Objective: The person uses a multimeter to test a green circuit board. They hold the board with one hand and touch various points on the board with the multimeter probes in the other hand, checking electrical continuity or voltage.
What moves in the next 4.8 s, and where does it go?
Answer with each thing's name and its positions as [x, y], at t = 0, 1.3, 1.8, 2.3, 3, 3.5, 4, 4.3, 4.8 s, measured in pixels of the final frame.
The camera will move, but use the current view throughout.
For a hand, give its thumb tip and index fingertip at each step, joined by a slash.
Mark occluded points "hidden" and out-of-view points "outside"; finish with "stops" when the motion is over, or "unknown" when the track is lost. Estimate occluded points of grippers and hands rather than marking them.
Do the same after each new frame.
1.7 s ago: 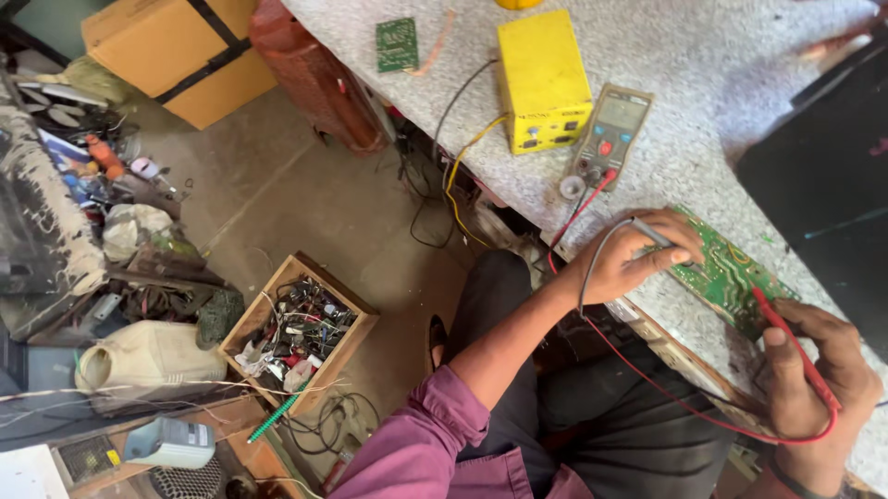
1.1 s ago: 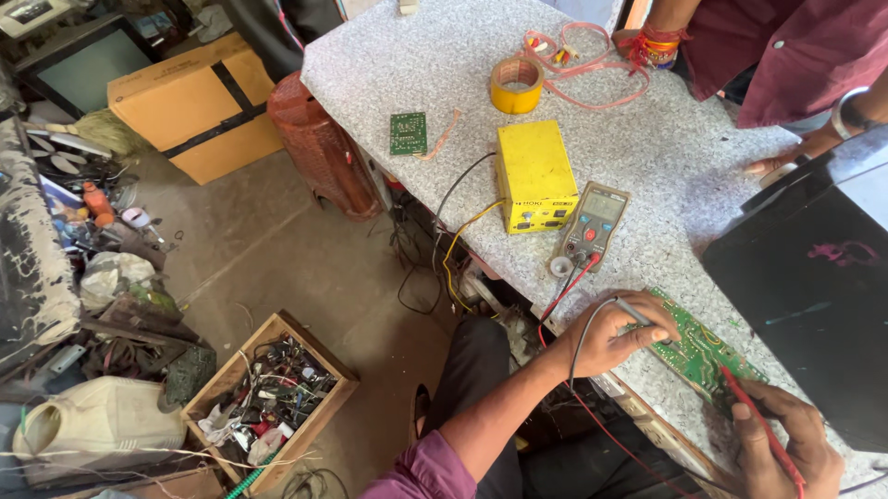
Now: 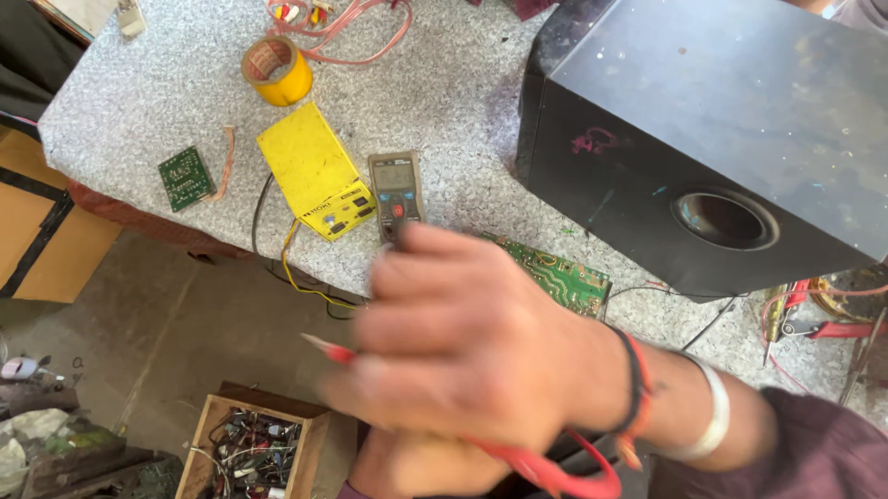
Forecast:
red multimeter probe: [430, 413] [594, 264] [599, 261] [599, 261] [598, 263] [596, 262] stops
left hand: [384, 347]/[404, 336] [494, 274]/[500, 269] [497, 274]/[504, 270] [496, 275]/[503, 271] [494, 275]/[502, 273] stops
right hand: [402, 434]/[376, 379] [565, 257]/[543, 252] [572, 254]/[548, 248] [574, 253]/[550, 248] [575, 254]/[548, 250] [571, 255]/[547, 250] stops

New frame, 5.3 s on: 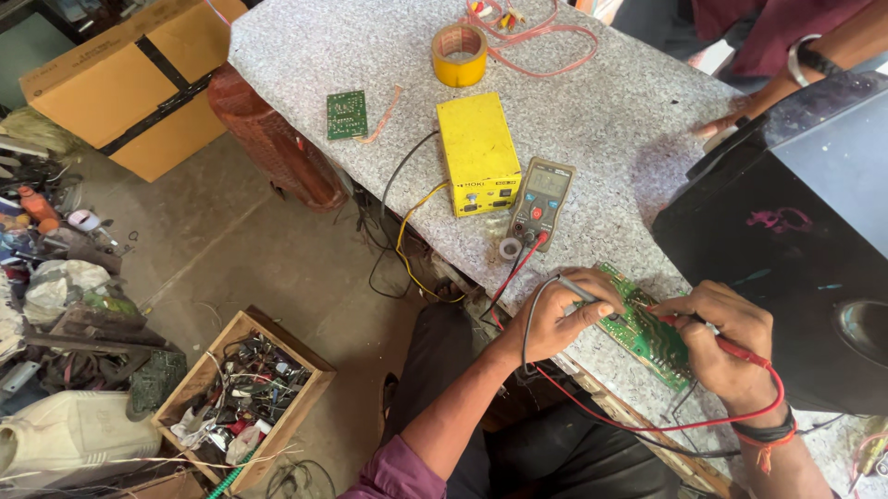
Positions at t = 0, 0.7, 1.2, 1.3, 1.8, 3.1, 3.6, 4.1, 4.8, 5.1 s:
red multimeter probe: [712, 338] [712, 338] [711, 339] [709, 338] [710, 338] [735, 336] [723, 339] [726, 335] stops
right hand: [690, 322]/[663, 308] [685, 317]/[663, 307] [687, 321]/[662, 309] [685, 321]/[661, 309] [687, 322]/[661, 308] [678, 322]/[661, 320] [670, 328]/[656, 328] [672, 325]/[658, 327] stops

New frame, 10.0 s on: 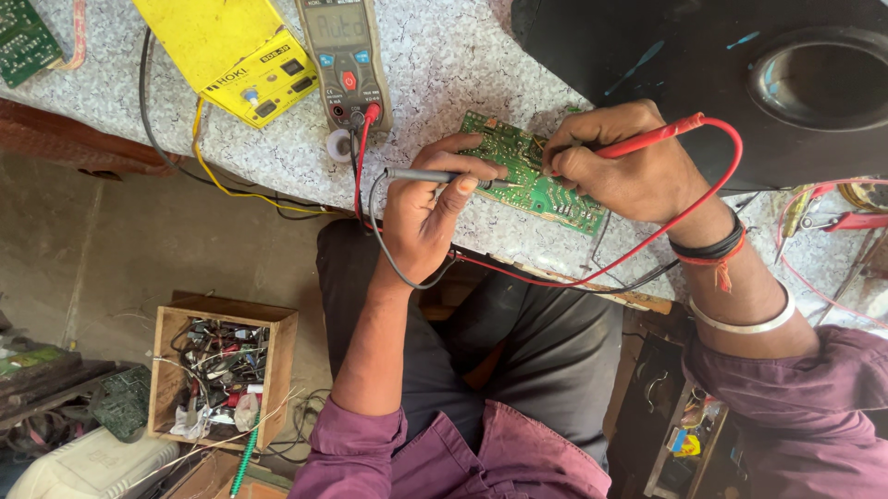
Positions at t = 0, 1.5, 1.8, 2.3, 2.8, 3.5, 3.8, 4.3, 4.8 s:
right hand: [565, 155]/[547, 160] [556, 166]/[542, 166] [556, 164]/[544, 166] [553, 158]/[541, 159] [547, 159]/[542, 162] [551, 160]/[541, 160] [550, 160]/[541, 162] [550, 160]/[541, 162] [551, 153]/[541, 155]

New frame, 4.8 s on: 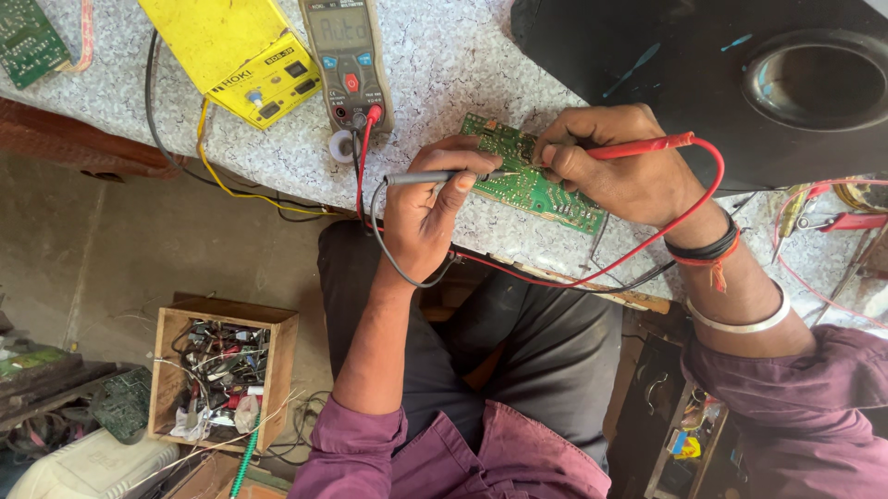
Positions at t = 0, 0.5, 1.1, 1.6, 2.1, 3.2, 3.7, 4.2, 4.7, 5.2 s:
grey multimeter probe: [431, 176] [437, 180] [434, 179] [434, 179] [436, 184] [448, 193] [448, 194] [448, 193] [461, 204] [452, 197]
left hand: [476, 174]/[489, 165] [480, 177]/[494, 167] [479, 177]/[492, 167] [479, 177]/[491, 168] [481, 180]/[494, 172] [494, 190]/[506, 175] [495, 192]/[506, 178] [496, 190]/[507, 177] [506, 205]/[521, 190] [500, 195]/[510, 183]
right hand: [552, 153]/[542, 156] [548, 154]/[540, 155] [547, 154]/[538, 155] [559, 143]/[547, 149] [578, 138]/[557, 149] [579, 128]/[560, 139] stops

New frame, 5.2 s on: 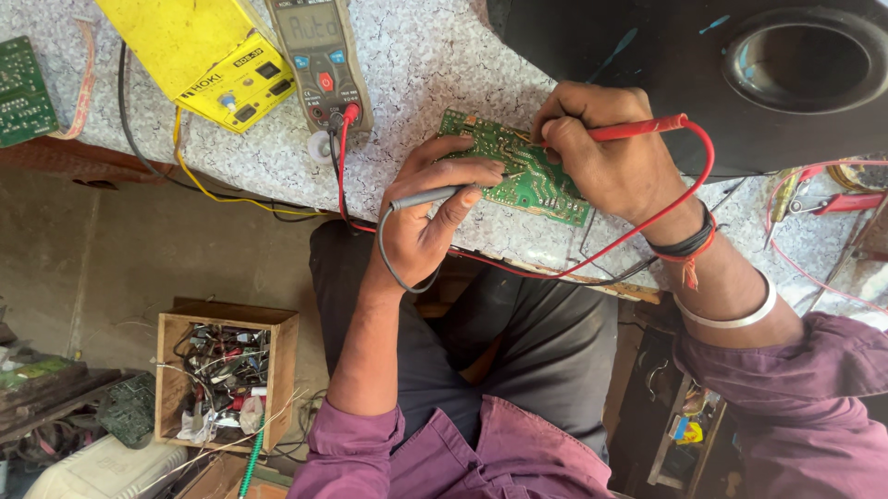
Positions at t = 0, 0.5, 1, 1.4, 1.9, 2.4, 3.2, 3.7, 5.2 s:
red multimeter probe: [613, 132] [617, 130] [616, 127] [616, 126] [558, 155] [516, 64] outside [696, 62] [631, 103]
black subwoofer speaker box: [705, 37] [705, 37] [705, 37] [705, 37] [705, 37] [734, 11] [799, 8] stops
right hand: [559, 122]/[544, 133] [565, 123]/[546, 136] [563, 122]/[545, 134] [564, 123]/[545, 137] [493, 115]/[478, 52] [473, 53]/[464, 18] outside [616, 44]/[582, 41] [554, 137]/[554, 135]

